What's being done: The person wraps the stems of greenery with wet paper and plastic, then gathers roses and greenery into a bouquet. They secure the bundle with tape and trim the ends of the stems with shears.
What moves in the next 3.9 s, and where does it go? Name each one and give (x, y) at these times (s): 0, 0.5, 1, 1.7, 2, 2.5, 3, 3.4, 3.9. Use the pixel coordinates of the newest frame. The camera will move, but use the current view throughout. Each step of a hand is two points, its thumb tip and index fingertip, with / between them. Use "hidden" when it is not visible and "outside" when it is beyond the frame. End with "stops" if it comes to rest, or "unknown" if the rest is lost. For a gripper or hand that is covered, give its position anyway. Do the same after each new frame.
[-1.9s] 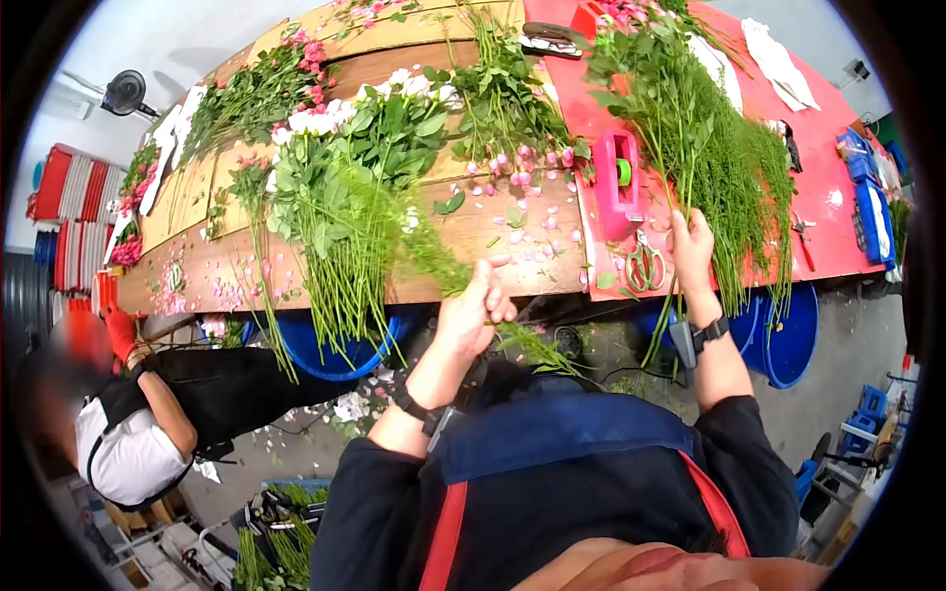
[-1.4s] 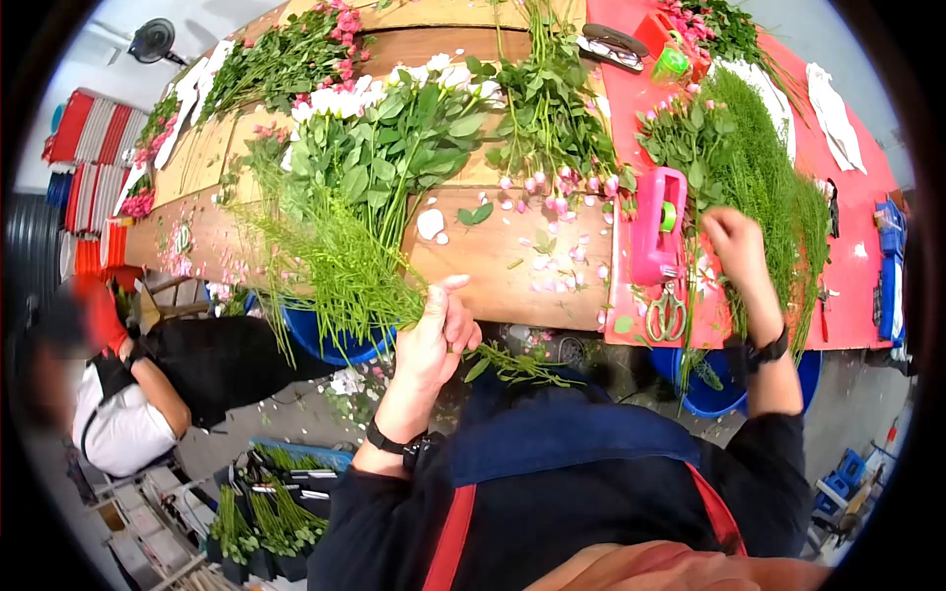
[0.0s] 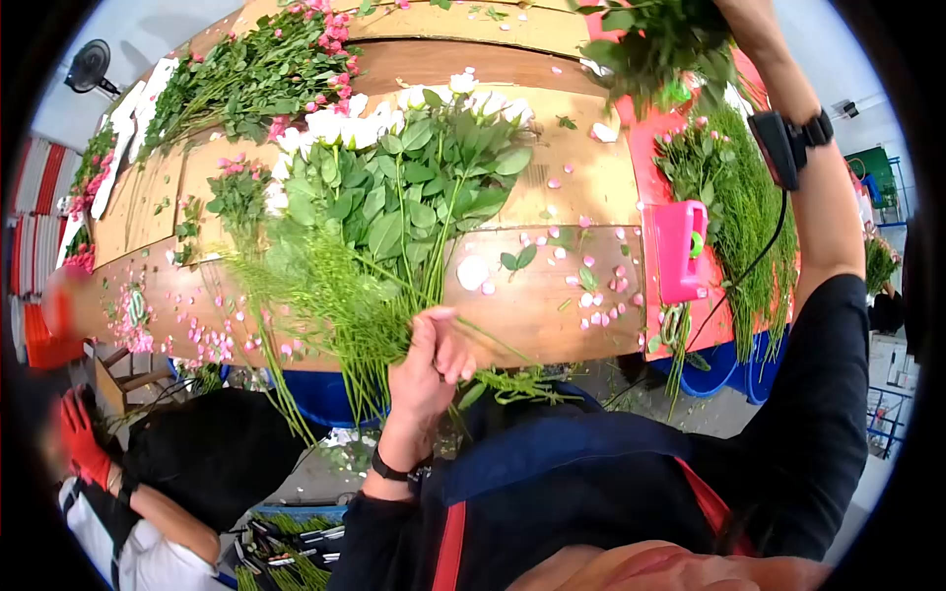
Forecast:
bouquet of roses and feathery greenery: (362, 318) (363, 575) (450, 562) (410, 423) (408, 411) (424, 405) (460, 386) (468, 382) (456, 372)
bunch of pink spray roses: (658, 44) (621, 124) (591, 201) stops
long pink rose stem: hidden hidden hidden (705, 189) (718, 203) (686, 206) hidden hidden hidden
left hand: (413, 318)/(452, 314) (372, 554)/(394, 540) (485, 526)/(515, 507) (458, 420)/(485, 411) (474, 415)/(497, 404) (509, 412)/(526, 393) (544, 433)/(545, 412) (534, 449)/(545, 426) (511, 432)/(519, 420)
right hand: outside (639, 179)/(610, 176) (610, 271)/(621, 266) (670, 276)/(664, 276) (673, 315)/(667, 313) (663, 339)/(657, 333) (604, 428)/(596, 417) (585, 441)/(580, 429) (576, 438)/(568, 428)

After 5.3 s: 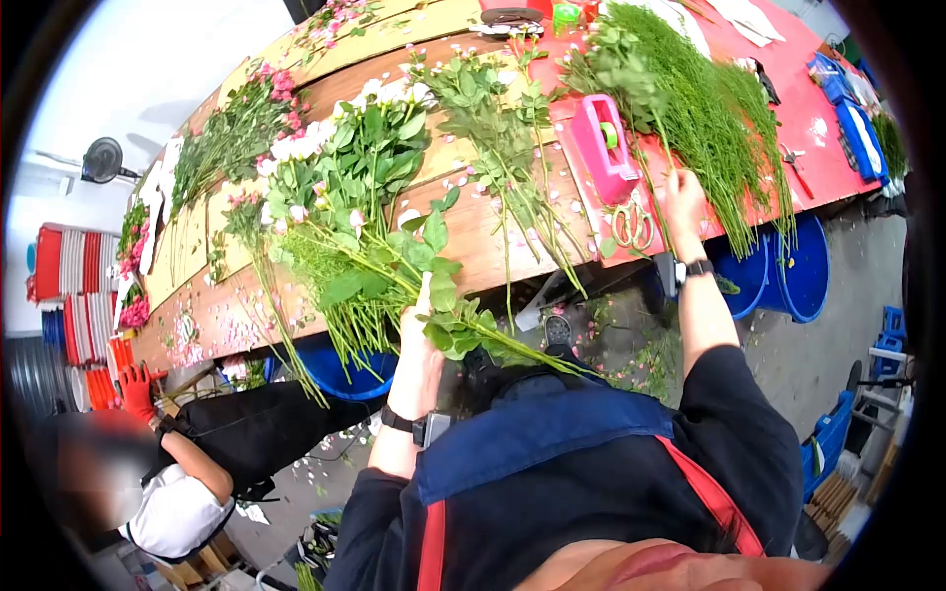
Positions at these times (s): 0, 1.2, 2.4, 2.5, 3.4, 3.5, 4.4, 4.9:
bouquet of roses and feathery greenery: (392, 281) (294, 390) (282, 366) (282, 364) (284, 356) (286, 358) (292, 354) (287, 367)
left hand: (424, 274)/(442, 276) (317, 381)/(331, 380) (312, 369)/(320, 373) (312, 368)/(321, 371) (314, 361)/(324, 360) (310, 362)/(322, 361) (320, 361)/(334, 362) (313, 371)/(324, 377)
right hand: (672, 172)/(674, 175) (322, 249)/(331, 234) (389, 222)/(398, 219) (382, 227)/(386, 226) (358, 371)/(367, 369) (365, 280)/(378, 282) (370, 214)/(385, 213) (375, 206)/(386, 198)

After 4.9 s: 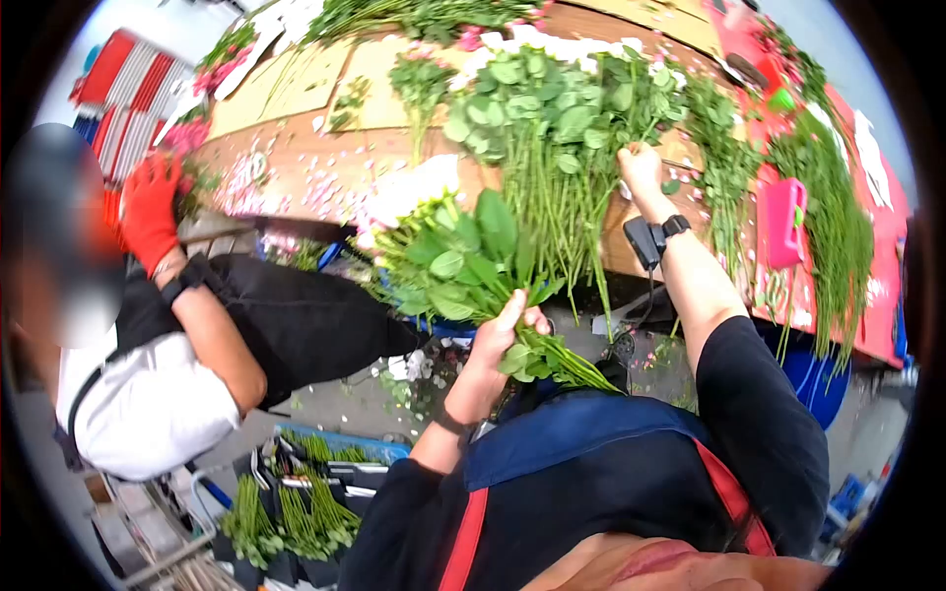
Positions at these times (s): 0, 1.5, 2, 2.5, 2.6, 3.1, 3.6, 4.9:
bouquet of roses and feathery greenery: (473, 269) (779, 245) (788, 274) (790, 268) (805, 279) (798, 276) (802, 274) (836, 325)
left hand: (518, 290)/(527, 303) (807, 276)/(800, 272) (803, 298)/(801, 293) (798, 284)/(787, 273) (799, 297)/(788, 280) (814, 287)/(800, 277) (825, 297)/(813, 282) (853, 319)/(833, 337)
right hand: (623, 151)/(629, 151) (778, 323)/(786, 286) (816, 337)/(820, 304) (860, 373)/(862, 365) (858, 317)/(859, 309) (816, 295)/(813, 296) (814, 290)/(814, 282) (833, 321)/(843, 295)

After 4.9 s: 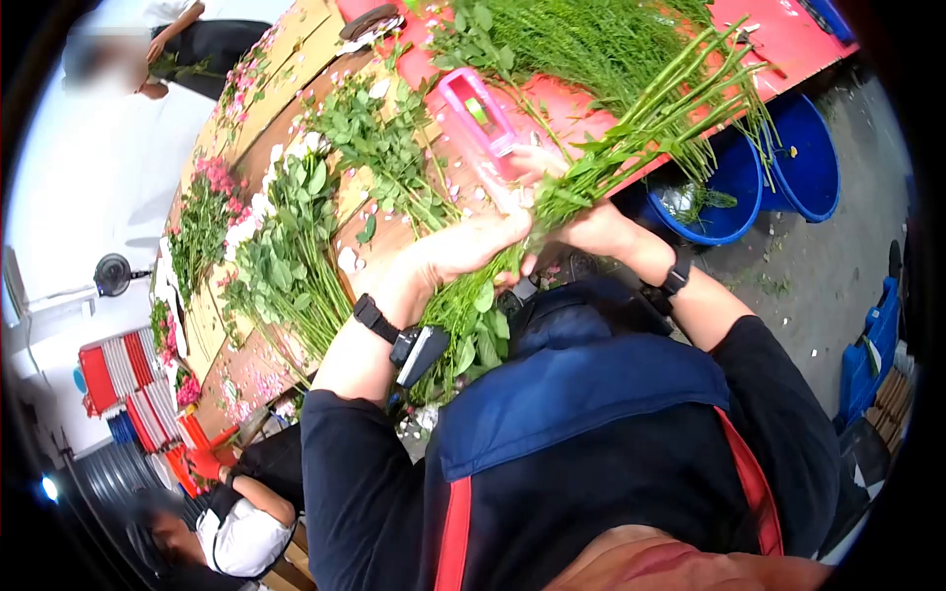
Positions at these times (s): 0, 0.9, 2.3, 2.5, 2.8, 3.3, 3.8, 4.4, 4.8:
bouquet of roses and feathery greenery: (517, 244) (521, 192) hidden hidden hidden hidden hidden hidden hidden
second bouquet of greenery and roses: hidden hidden (721, 19) (749, 40) (662, 146) hidden hidden hidden (645, 124)
left hand: (530, 213)/(536, 257) (558, 206)/(523, 179) (639, 184)/(638, 172) (686, 172)/(679, 165) (661, 177)/(661, 173) (603, 167)/(604, 162) (588, 151)/(586, 137) (721, 173)/(714, 160) (669, 167)/(670, 169)
right hand: (531, 228)/(517, 179) (641, 216)/(640, 167) (784, 100)/(777, 109) (798, 156)/(785, 157) (698, 226)/(686, 226) (802, 203)/(783, 200) unknown

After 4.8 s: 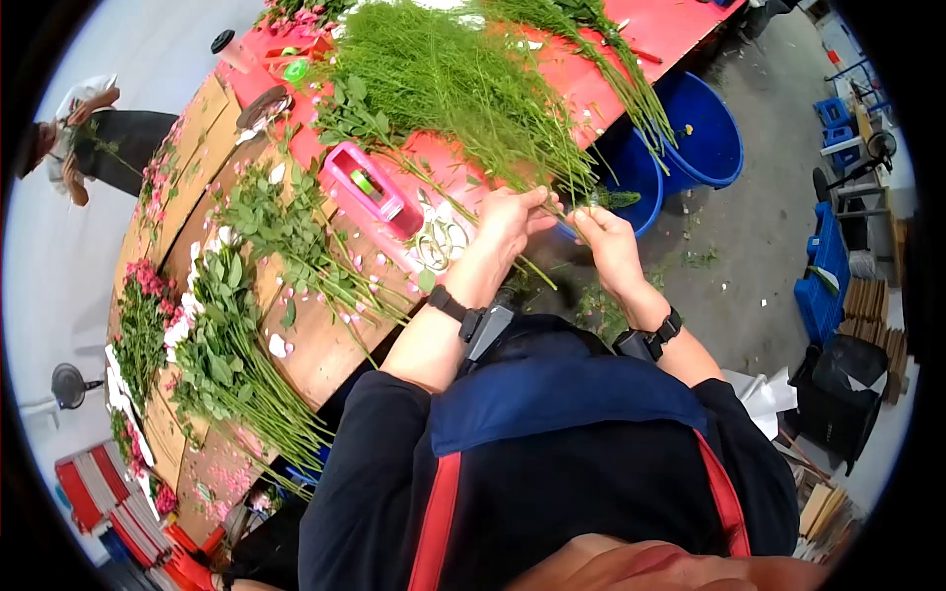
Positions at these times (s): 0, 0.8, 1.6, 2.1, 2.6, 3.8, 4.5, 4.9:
second bouquet of greenery and roses: (510, 155) (527, 156) (359, 221) (244, 417) (244, 418) (251, 370) (244, 390) (243, 366)
leafy spray rose stem: (362, 118) (362, 118) (362, 118) (362, 118) (362, 118) (362, 118) (372, 118) (378, 98)
left hand: (543, 188)/(545, 190) (554, 196)/(563, 190) (347, 204)/(353, 179) (225, 398)/(236, 394) (247, 403)/(258, 399) (251, 389)/(260, 371) (258, 375)/(270, 367) (267, 347)/(281, 339)
right hand: (578, 216)/(570, 219) (580, 248)/(581, 253) (531, 285)/(535, 279) (346, 308)/(359, 302) (299, 263)/(308, 255) (330, 384)/(331, 379) (426, 197)/(440, 190) (438, 190)/(442, 194)

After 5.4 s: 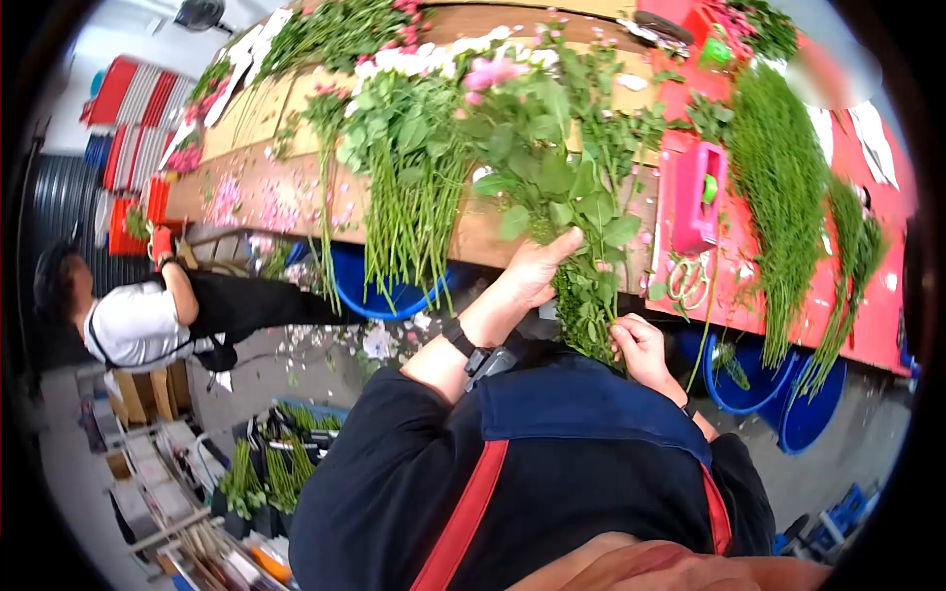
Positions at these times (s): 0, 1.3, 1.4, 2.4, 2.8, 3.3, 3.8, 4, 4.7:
second bouquet of greenery and roses: (554, 199) (298, 277) (297, 279) (331, 243) (329, 257) (299, 278) (312, 280) (291, 286) (289, 295)
left hand: (578, 233)/(590, 226) (318, 275)/(330, 297) (316, 277)/(330, 295) (348, 267)/(360, 267) (342, 279)/(350, 269) (307, 298)/(329, 290) (316, 327)/(340, 297) (333, 340)/(351, 308) (332, 312)/(350, 289)
right hand: (613, 331)/(608, 331) (365, 173)/(391, 168) (374, 170)/(394, 166) (373, 293)/(369, 282) (367, 296)/(368, 291) (295, 238)/(302, 233) (253, 258)/(251, 249) (254, 273)/(256, 267) (255, 273)/(264, 268)

